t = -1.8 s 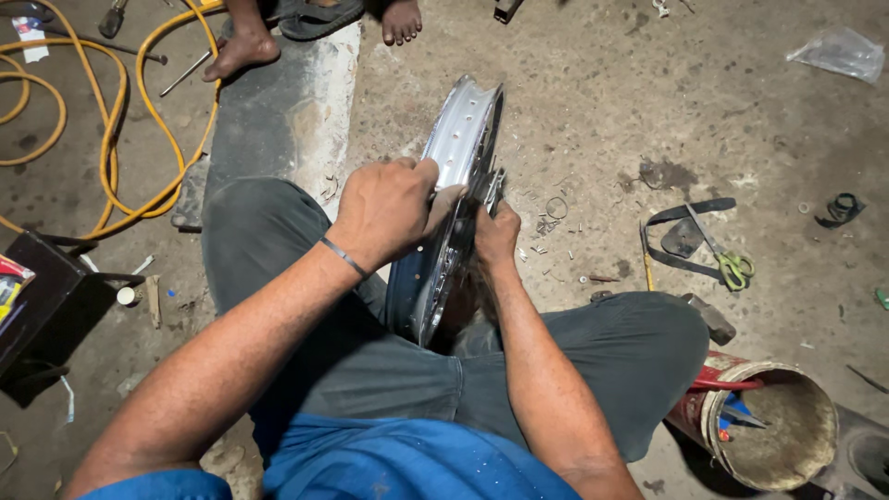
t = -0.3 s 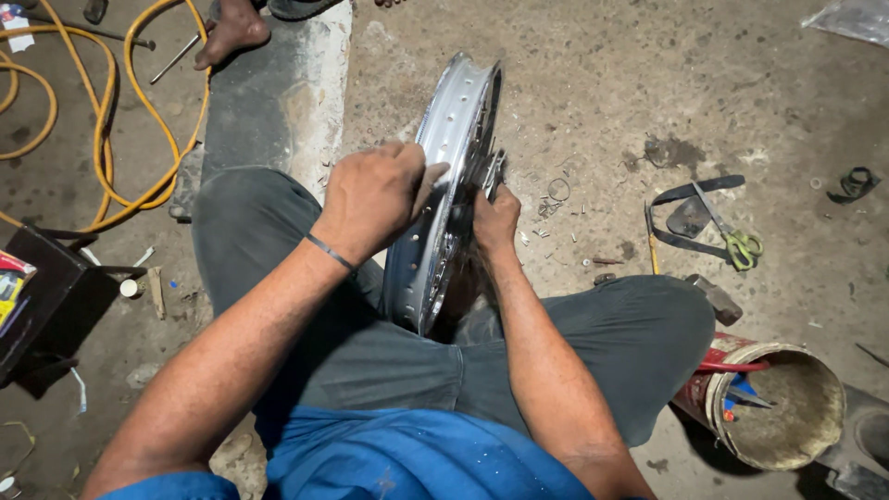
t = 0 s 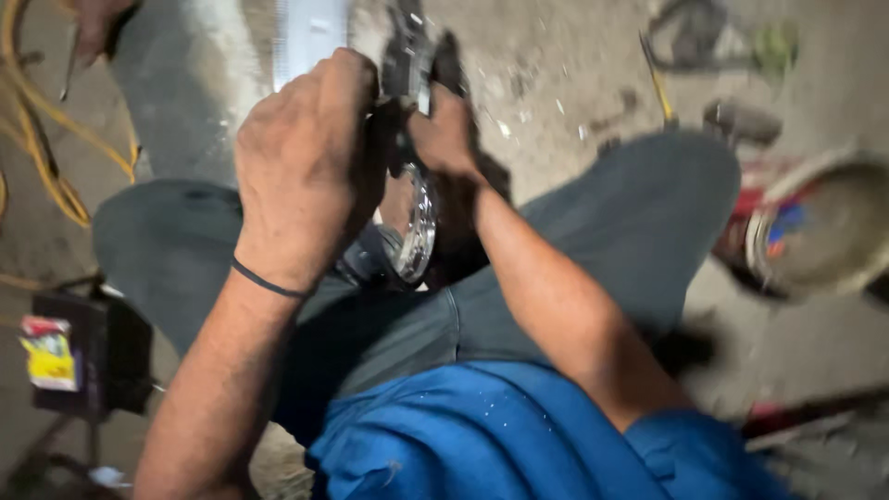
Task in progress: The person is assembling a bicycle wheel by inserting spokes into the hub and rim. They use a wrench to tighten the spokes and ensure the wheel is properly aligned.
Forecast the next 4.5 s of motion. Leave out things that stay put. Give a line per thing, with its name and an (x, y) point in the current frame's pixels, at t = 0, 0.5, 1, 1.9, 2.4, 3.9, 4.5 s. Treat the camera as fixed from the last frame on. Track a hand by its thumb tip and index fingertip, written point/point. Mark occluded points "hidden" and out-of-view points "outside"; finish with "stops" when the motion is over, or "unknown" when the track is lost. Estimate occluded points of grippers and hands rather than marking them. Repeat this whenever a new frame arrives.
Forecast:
chrome wheel rim: (347, 125) (321, 124) (348, 138) (362, 113) (346, 118) stops
wheel hub with spokes: (406, 67) (399, 87) (392, 107) (391, 115) (398, 106) (407, 109) (405, 99)
left hand: (385, 111)/(354, 102) (514, 114)/(506, 56) (332, 193)/(300, 166) (334, 166)/(304, 174) (336, 167)/(305, 147) (341, 153)/(307, 171) (341, 152)/(307, 165)
right hand: (407, 100)/(414, 103) (410, 118)/(411, 117) (395, 104)/(399, 105) (382, 110)/(396, 110) (390, 98)/(396, 100) (409, 90)/(407, 99) (411, 88)/(406, 94)

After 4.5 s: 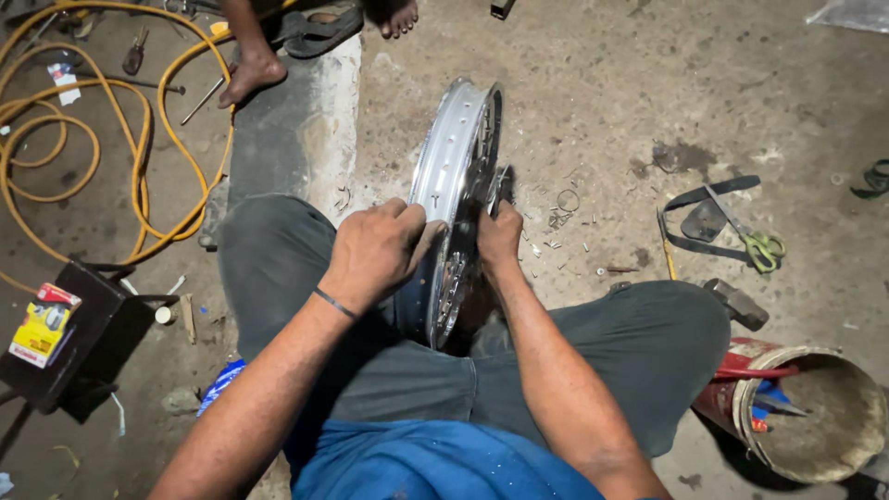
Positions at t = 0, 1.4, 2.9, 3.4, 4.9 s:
chrome wheel rim: (451, 211) (450, 212) (440, 198) (432, 212) (414, 211)
wheel hub with spokes: (475, 208) (472, 224) (486, 178) (480, 210) (636, 209)
metal pliers: (497, 190) (499, 190) hidden hidden (691, 178)
left hand: (440, 228)/(411, 229) (434, 235)/(420, 218) (533, 235)/(526, 227) (616, 214)/(605, 201) (385, 129)/(378, 142)
right hand: (483, 202)/(477, 205) (485, 202)/(479, 202) (484, 210)/(476, 214) (486, 220)/(483, 225) (655, 180)/(649, 193)

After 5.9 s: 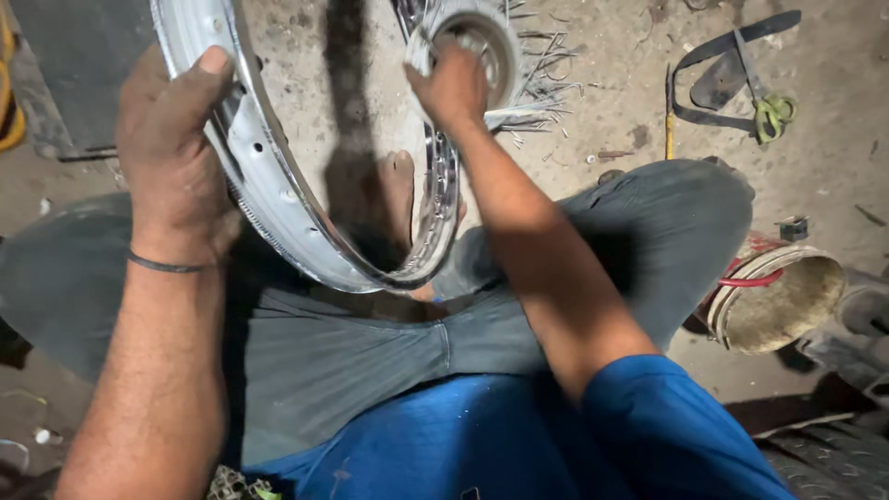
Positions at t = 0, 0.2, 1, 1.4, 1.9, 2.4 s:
chrome wheel rim: (320, 118) (322, 123) (332, 241) (431, 171) (576, 161) (493, 177)
wheel hub with spokes: (469, 58) (466, 76) (455, 80) stops
metal pliers: (468, 61) (427, 58) hidden hidden hidden (629, 217)
left hand: (208, 63)/(233, 41) (184, 66)/(216, 69) (241, 196)/(237, 160) (431, 232)/(364, 137) (448, 194)/(441, 129) (469, 315)/(480, 237)
right hand: (409, 67)/(440, 47) (416, 65)/(429, 53) (360, 346)/(410, 236) (455, 267)/(509, 216) (683, 193)/(724, 160) (528, 231)/(562, 173)

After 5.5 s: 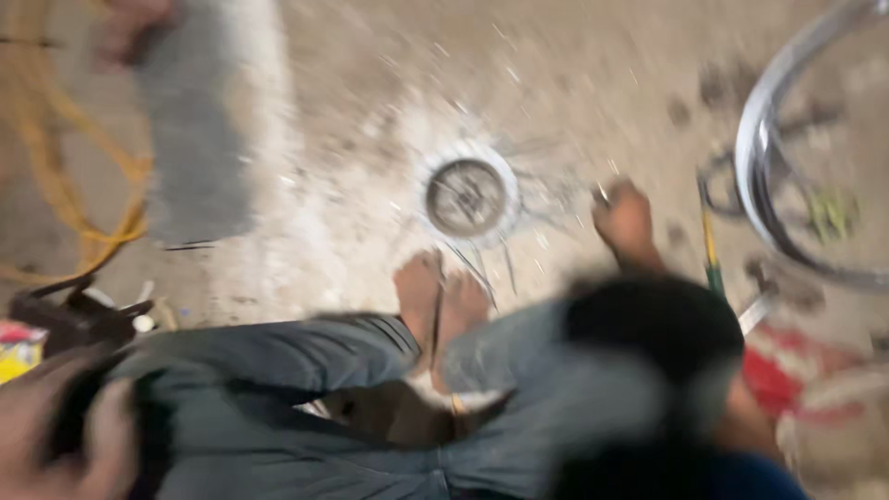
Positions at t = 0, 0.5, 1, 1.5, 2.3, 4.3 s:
wheel hub with spokes: (467, 196) (467, 196) (467, 196) (464, 202) (467, 204) (392, 166)
metal pliers: (601, 196) (597, 256) (588, 270) stops
right hand: (599, 196)/(610, 194) (648, 227)/(655, 224) (807, 241)/(792, 222) (575, 200)/(582, 207) (552, 206)/(563, 211) (636, 215)/(642, 224)

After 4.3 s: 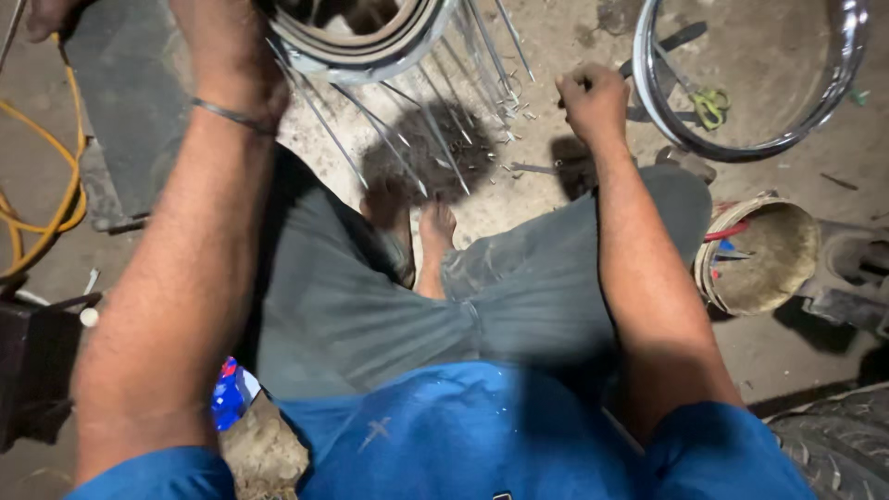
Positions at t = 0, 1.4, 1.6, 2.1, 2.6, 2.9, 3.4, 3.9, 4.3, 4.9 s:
wheel hub with spokes: (358, 17) outside outside outside outside outside outside outside outside outside
right hand: (558, 73)/(564, 83) outside (446, 3)/outside (481, 67)/(499, 42) (456, 61)/(470, 29) (463, 31)/(471, 29) (474, 54)/(481, 38) (540, 68)/(540, 63) outside (527, 74)/(532, 71)

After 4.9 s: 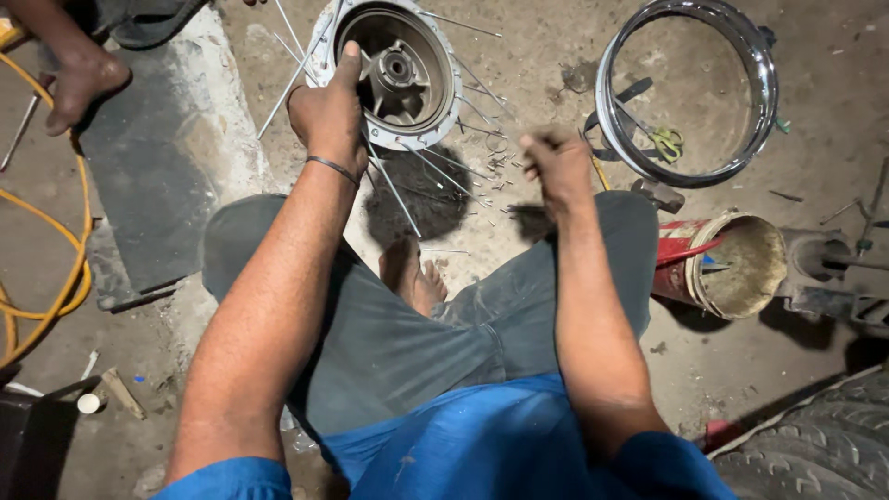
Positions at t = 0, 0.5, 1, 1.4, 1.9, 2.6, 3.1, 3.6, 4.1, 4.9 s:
left hand: (353, 48)/(344, 68) (354, 50)/(351, 62) (345, 47)/(350, 54) (352, 52)/(356, 55) (346, 53)/(348, 57) (360, 48)/(351, 48) (362, 49)/(351, 50) (348, 54)/(347, 61) (348, 56)/(349, 58) (347, 49)/(341, 62)
right hand: (528, 134)/(531, 131) (485, 101)/(490, 84) (504, 149)/(508, 141) (501, 108)/(502, 97) (508, 136)/(521, 84) (431, 146)/(441, 111) (456, 145)/(455, 143) (526, 134)/(535, 132) (465, 193)/(468, 180) (449, 155)/(458, 121)

